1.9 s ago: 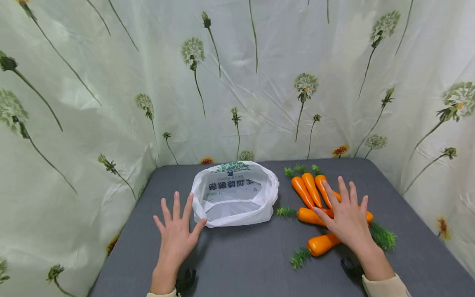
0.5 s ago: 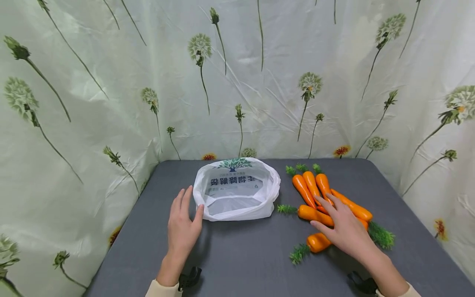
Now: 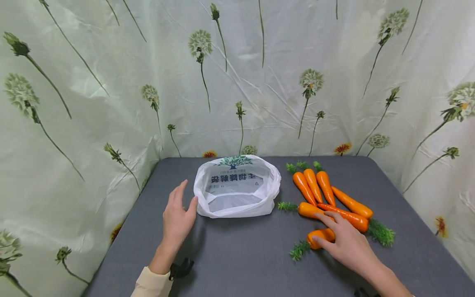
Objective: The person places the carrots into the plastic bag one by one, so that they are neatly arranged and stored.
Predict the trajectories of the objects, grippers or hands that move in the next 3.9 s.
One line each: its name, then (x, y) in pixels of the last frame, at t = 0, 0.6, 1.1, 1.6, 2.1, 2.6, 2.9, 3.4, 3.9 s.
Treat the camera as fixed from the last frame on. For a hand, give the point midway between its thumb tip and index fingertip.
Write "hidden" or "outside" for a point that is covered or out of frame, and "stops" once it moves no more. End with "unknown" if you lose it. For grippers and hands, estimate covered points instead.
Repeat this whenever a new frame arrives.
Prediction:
orange carrot with green top: (321, 238) (318, 238) (315, 236) (310, 229) (299, 211) (280, 194) (265, 186) (246, 176) (234, 182)
right hand: (312, 227) (313, 242) (311, 241) (305, 232) (293, 215) (275, 197) (259, 189) (238, 179) (227, 185)

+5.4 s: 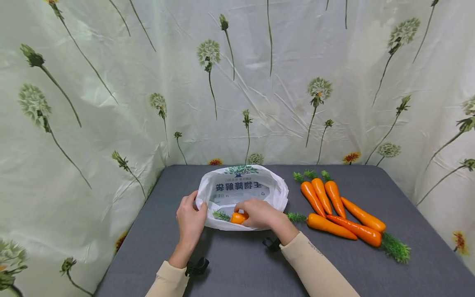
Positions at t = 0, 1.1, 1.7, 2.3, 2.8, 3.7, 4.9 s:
left hand: (198, 198) (199, 198) (200, 197) (195, 200) (199, 204) stops
right hand: (236, 221) (232, 219) (239, 210) (272, 206) (301, 216) (310, 226) (311, 230)

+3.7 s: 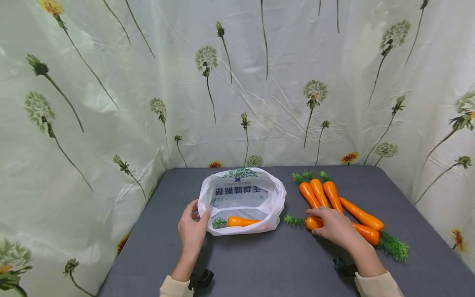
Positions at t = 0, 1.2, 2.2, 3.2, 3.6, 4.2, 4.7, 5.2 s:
orange carrot with green top: (316, 223) (315, 226) (314, 221) (305, 208) (299, 202) (289, 193) (264, 188) (246, 189)
right hand: (308, 225) (309, 230) (308, 225) (298, 210) (293, 204) (283, 194) (258, 190) (238, 192)

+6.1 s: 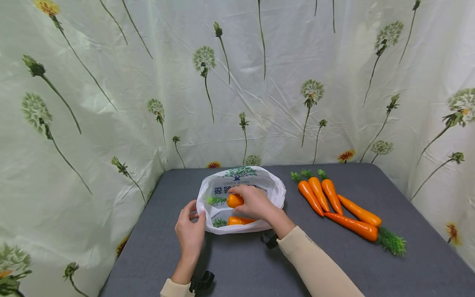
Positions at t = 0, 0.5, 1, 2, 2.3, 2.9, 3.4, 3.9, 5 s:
orange carrot with green top: (237, 201) (236, 206) (236, 211) (246, 213) stops
right hand: (228, 203) (227, 209) (230, 211) (230, 204) (234, 201) (257, 192) (288, 182) (300, 184) (300, 194)

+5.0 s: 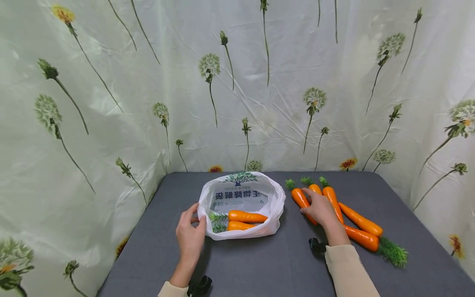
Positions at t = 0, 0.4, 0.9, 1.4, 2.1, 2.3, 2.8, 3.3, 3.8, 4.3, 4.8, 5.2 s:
orange carrot with green top: (304, 204) (305, 203) (304, 200) (304, 195) (292, 185) (287, 183) (273, 181) (257, 182) (246, 192) (245, 198) (242, 204) (242, 205)
right hand: (301, 200) (302, 200) (302, 197) (302, 191) (291, 184) (287, 182) (274, 181) (258, 184) (247, 193) (246, 200) (243, 203) (242, 205)

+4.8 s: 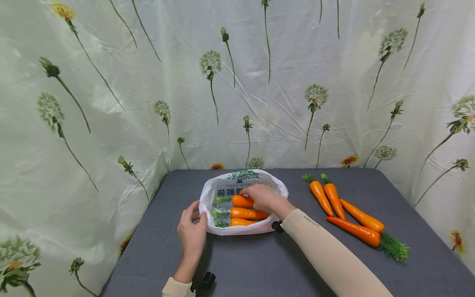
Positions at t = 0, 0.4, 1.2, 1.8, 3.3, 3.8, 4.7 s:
right hand: (245, 200) (244, 202) (243, 198) (247, 186) (299, 179) (309, 184) (315, 193)

